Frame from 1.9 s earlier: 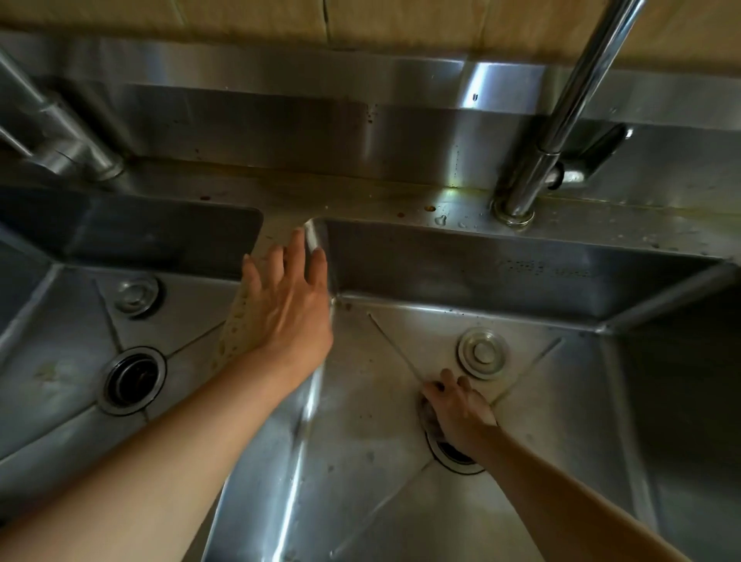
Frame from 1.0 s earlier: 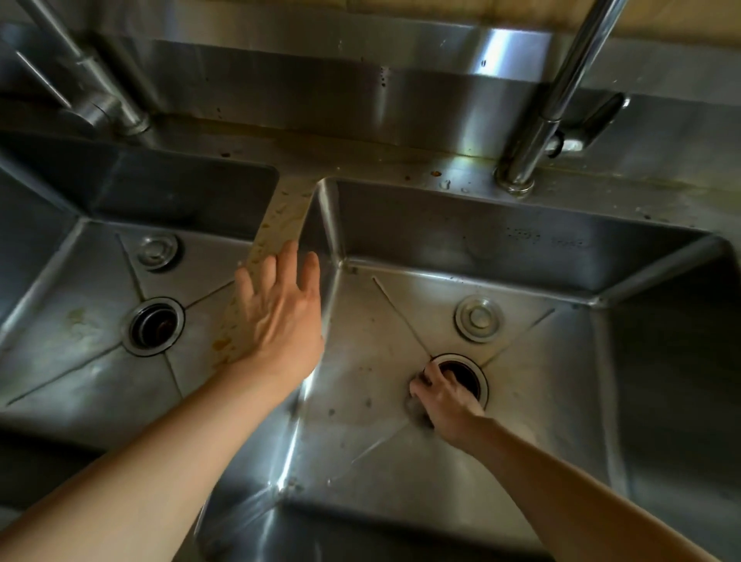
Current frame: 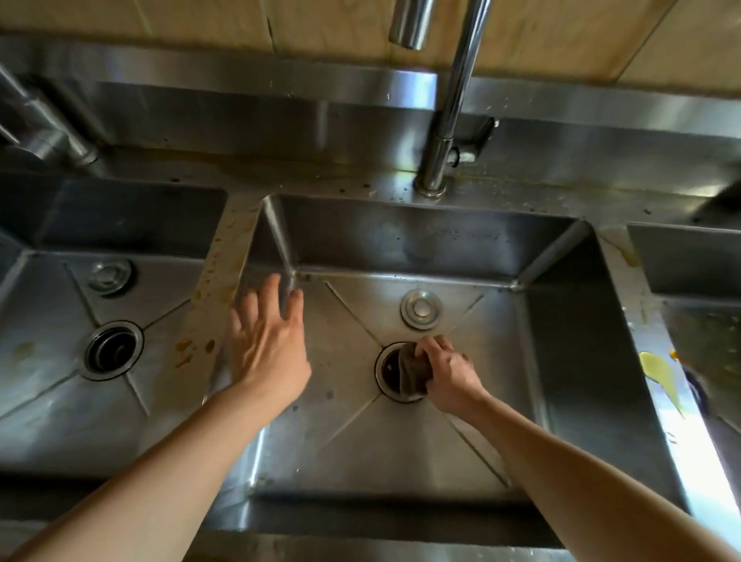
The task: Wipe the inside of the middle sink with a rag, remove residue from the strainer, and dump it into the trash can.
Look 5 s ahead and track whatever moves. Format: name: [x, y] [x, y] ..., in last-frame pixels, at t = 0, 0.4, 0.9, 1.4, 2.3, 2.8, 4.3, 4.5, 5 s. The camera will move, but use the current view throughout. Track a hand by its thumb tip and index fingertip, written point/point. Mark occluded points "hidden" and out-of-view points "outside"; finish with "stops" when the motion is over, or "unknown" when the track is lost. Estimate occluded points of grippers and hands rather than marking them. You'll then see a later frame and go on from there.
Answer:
dark brown rag: [417, 366] [452, 365] [662, 358] outside outside [707, 302] [616, 339] [658, 376] [566, 291]
left hand: [300, 345]/[296, 280] [367, 356]/[370, 303] [532, 366]/[533, 303] outside [716, 323]/[710, 272] [694, 307]/[695, 247] [655, 323]/[638, 265] [664, 319]/[653, 258] [655, 341]/[630, 283]
right hand: [428, 382]/[416, 354] [459, 382]/[457, 353] [666, 378]/[683, 346] outside outside [719, 297]/[724, 290] [624, 348]/[605, 325] [662, 373]/[646, 365] [565, 315]/[552, 291]

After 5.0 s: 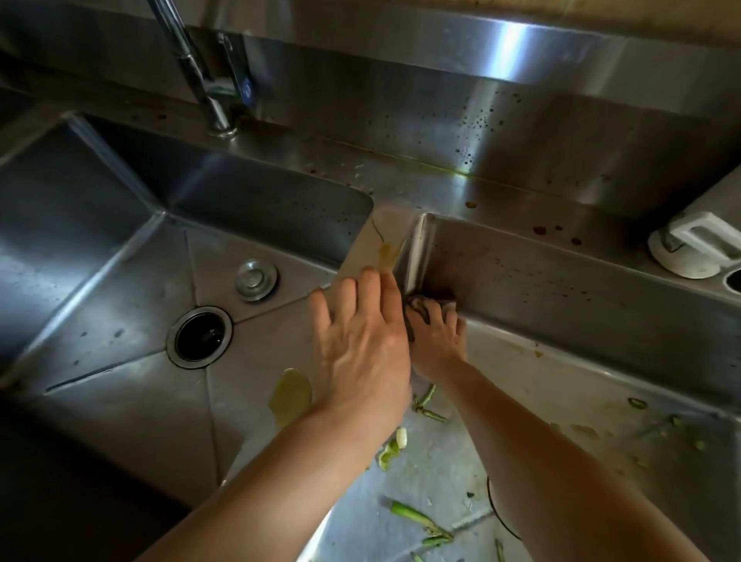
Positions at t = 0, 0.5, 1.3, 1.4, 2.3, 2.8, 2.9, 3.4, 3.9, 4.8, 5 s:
dark brown rag: [421, 307] [497, 449] [472, 445] [491, 464] [469, 478] [356, 505] [357, 507] [478, 492] outside outside [489, 543]
green vegetable scraps: [408, 492] [408, 492] [408, 492] [408, 492] [408, 492] [441, 532] [424, 519] outside outside [527, 539] [524, 495]
left hand: [379, 373]/[372, 287] [397, 355]/[388, 258] [357, 406]/[352, 308] [361, 402]/[354, 305] [324, 463]/[320, 372] [307, 536]/[304, 425] [304, 529]/[306, 421] [315, 522]/[312, 407] outside/[282, 457] outside/[287, 453] outside/[283, 457]
right hand: [406, 333]/[408, 303] [519, 455]/[503, 418] [487, 457]/[470, 427] [512, 471]/[493, 441] [483, 497]/[467, 461] [361, 546]/[345, 499] [355, 561]/[318, 502] [490, 500]/[475, 474] outside outside outside

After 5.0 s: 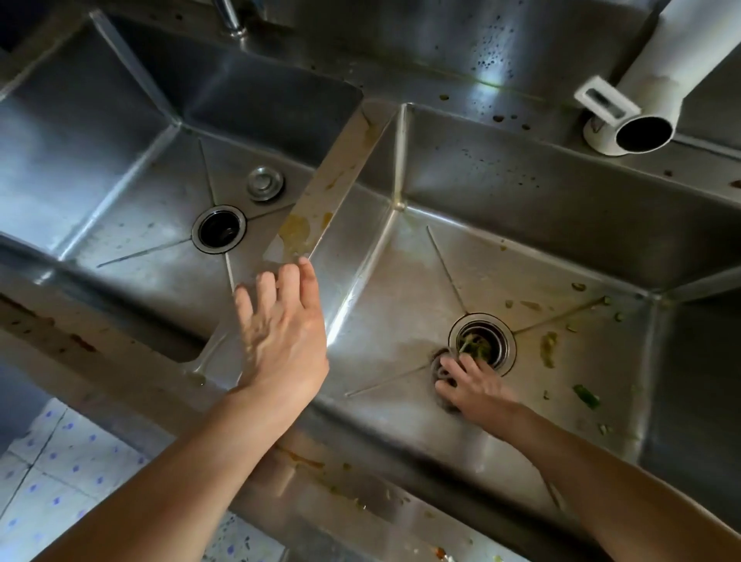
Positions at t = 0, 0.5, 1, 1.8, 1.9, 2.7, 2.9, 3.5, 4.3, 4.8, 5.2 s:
dark brown rag: [445, 377] [490, 455] [473, 389] [588, 493] [577, 502] [494, 362] [579, 386] [514, 343] [573, 342] [543, 333] [622, 302]
left hand: [298, 358]/[289, 269] [327, 358]/[330, 272] [406, 373]/[432, 345] [409, 355]/[438, 325] [413, 356]/[437, 325] [408, 349]/[442, 322] [415, 339]/[448, 309] [423, 347]/[452, 310] [428, 329]/[459, 297] [432, 316]/[457, 293] [437, 312]/[465, 283]
right hand: [474, 417]/[458, 397] [538, 506]/[501, 472] [489, 400]/[467, 382] [607, 488]/[631, 485] [585, 499]/[615, 494] [499, 369]/[509, 352] [584, 381]/[596, 372] [506, 366]/[514, 341] [570, 348]/[594, 328] [545, 355]/[550, 321] [623, 314]/[633, 290]

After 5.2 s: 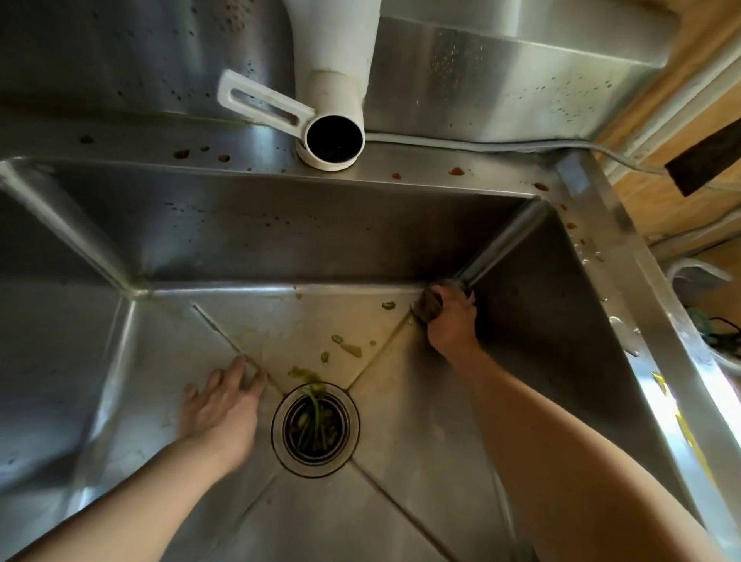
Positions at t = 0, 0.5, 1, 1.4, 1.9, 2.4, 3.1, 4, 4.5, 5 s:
dark brown rag: [430, 304] [334, 404] [437, 295] [333, 306] [321, 408] [302, 307] [372, 370] [360, 434] [395, 391] [420, 392]
left hand: [242, 416]/[267, 358] [236, 428]/[262, 360] [236, 397]/[266, 340] [237, 405]/[264, 341] [224, 423]/[257, 357] [204, 420]/[233, 354] [208, 462]/[245, 384] [200, 499]/[250, 413] [206, 497]/[250, 419] [204, 505]/[248, 436]
right hand: [435, 315]/[433, 288] [347, 419]/[317, 395] [441, 306]/[445, 283] [346, 308]/[333, 287] [338, 400]/[304, 391] [308, 314]/[294, 293] [381, 381]/[358, 359] [355, 450]/[383, 427] [397, 402]/[408, 382] [371, 437]/[365, 405]

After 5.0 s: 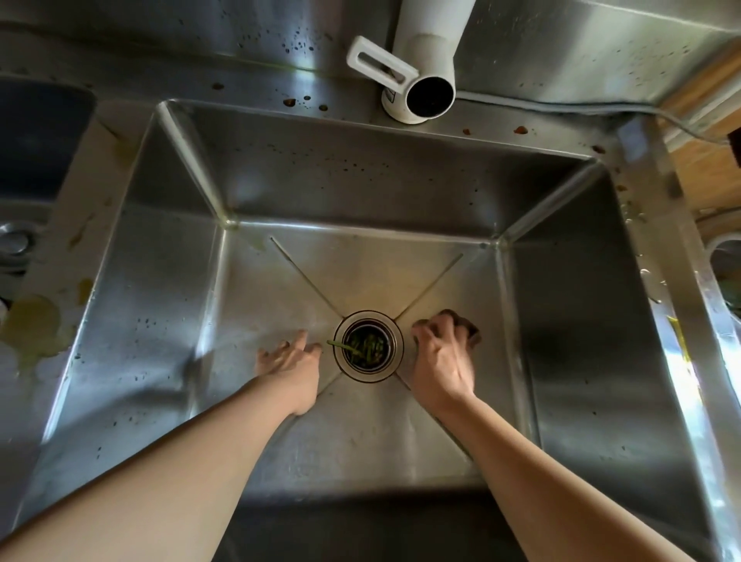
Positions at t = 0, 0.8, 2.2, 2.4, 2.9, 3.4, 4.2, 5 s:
metal sink strainer basket: [368, 346] [368, 346] [378, 339] [389, 326] [432, 368] outside outside outside
green vegetable scraps: [366, 349] [366, 349] [372, 336] [381, 323] [421, 356] outside outside outside
left hand: [290, 387]/[317, 345] [289, 381]/[312, 334] [356, 342]/[356, 337] [360, 328]/[360, 323] [381, 352]/[389, 345] [470, 507]/[454, 429] outside outside
right hand: [419, 355]/[414, 331] [382, 360]/[376, 355] [395, 371]/[412, 314] [383, 379]/[416, 296] [386, 417]/[451, 354] outside outside outside

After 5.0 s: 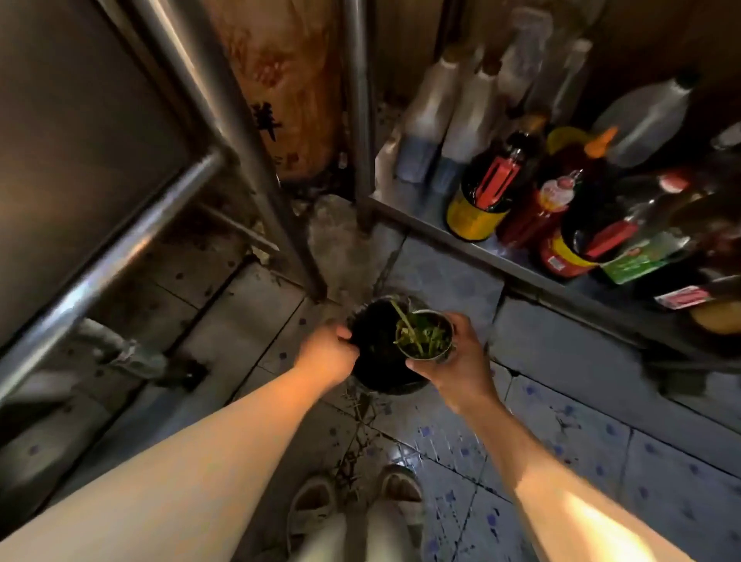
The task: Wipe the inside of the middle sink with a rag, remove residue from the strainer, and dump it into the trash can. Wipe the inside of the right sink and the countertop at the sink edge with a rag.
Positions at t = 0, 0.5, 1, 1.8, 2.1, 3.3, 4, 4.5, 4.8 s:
metal sink strainer basket: [424, 336] [398, 343] [396, 358] [403, 353] [425, 353] hidden hidden outside outside
green vegetable scraps: [421, 337] [388, 342] [383, 346] [383, 346] [383, 346] hidden hidden hidden hidden
left hand: [348, 348]/[349, 344] [349, 346]/[341, 335] [347, 346]/[349, 344] [350, 341]/[339, 332] [359, 332]/[372, 330] unknown
right hand: [402, 367]/[430, 319] [384, 360]/[401, 323] [389, 362]/[391, 329] [397, 366]/[410, 330] [415, 382]/[426, 334] unknown

